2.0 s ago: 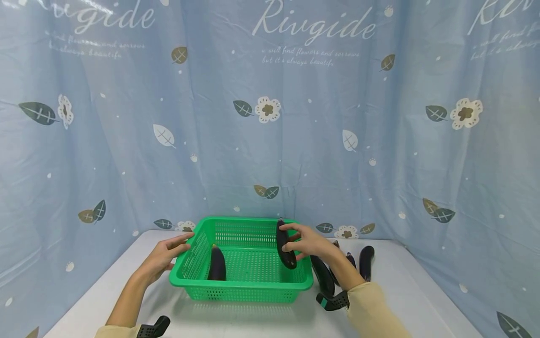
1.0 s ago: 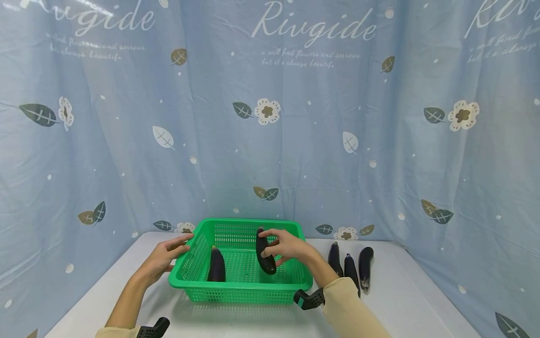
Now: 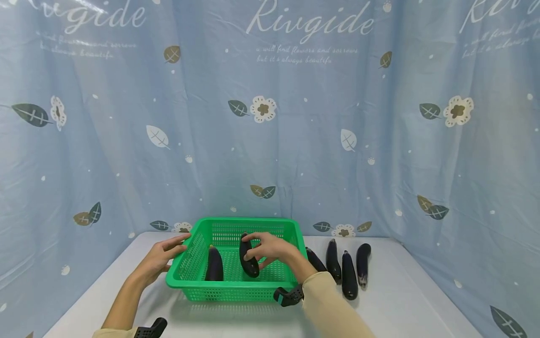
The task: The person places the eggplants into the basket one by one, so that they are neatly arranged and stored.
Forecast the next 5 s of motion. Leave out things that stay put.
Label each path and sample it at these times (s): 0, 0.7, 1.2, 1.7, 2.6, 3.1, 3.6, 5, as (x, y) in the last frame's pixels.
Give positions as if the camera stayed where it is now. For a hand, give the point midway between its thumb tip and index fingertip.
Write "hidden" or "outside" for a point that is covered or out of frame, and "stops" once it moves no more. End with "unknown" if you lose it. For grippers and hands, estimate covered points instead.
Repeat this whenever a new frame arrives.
dark purple eggplant: (248, 256) (240, 262) (236, 265) stops
right hand: (240, 251) (232, 259) (229, 263) (225, 266) (222, 269) (224, 270) (225, 268) (236, 259)

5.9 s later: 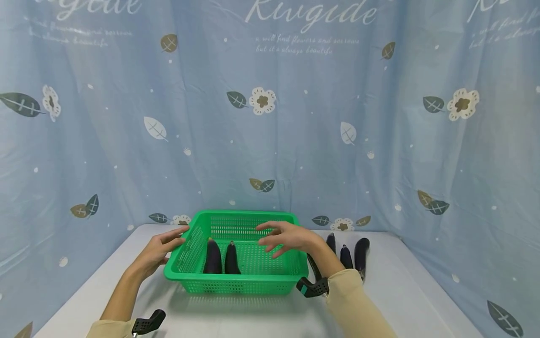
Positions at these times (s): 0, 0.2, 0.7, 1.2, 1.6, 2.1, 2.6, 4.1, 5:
right hand: (256, 238) (263, 234) (289, 228) (313, 229) (329, 232) (345, 237) (356, 243) (363, 251) (359, 252)

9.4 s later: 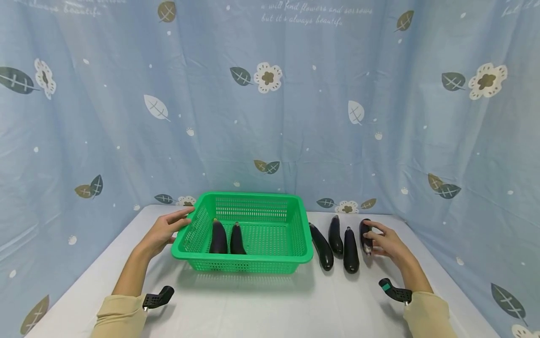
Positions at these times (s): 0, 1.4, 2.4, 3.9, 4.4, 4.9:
dark purple eggplant with pale stem end: (366, 237) (367, 231) (359, 218) (338, 208) (331, 209) (320, 208)
right hand: (366, 230) (366, 223) (358, 209) (335, 203) (328, 202) (317, 201)

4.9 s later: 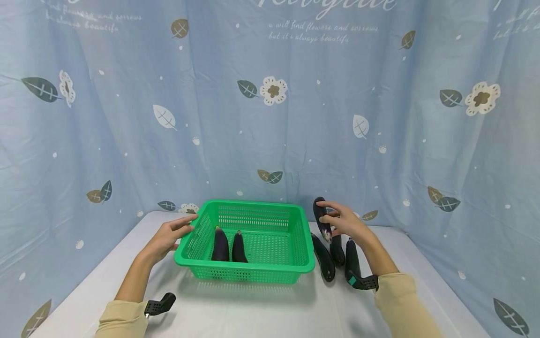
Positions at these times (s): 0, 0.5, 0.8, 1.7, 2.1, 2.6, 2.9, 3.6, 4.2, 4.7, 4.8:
dark purple eggplant with pale stem end: (321, 218) (313, 218) (308, 219) (293, 223) (286, 226) (278, 230) (273, 232) (262, 237) (256, 240) (254, 244) (253, 246)
right hand: (319, 211) (310, 212) (304, 213) (288, 217) (280, 220) (271, 224) (265, 227) (254, 232) (248, 234) (244, 240) (244, 241)

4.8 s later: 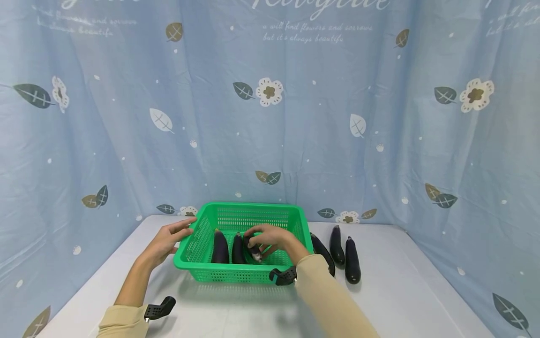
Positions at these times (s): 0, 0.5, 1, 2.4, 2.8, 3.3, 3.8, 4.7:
right hand: (243, 242) (242, 246) (242, 248) (244, 248) (245, 248) (251, 243) (271, 233) (312, 230)

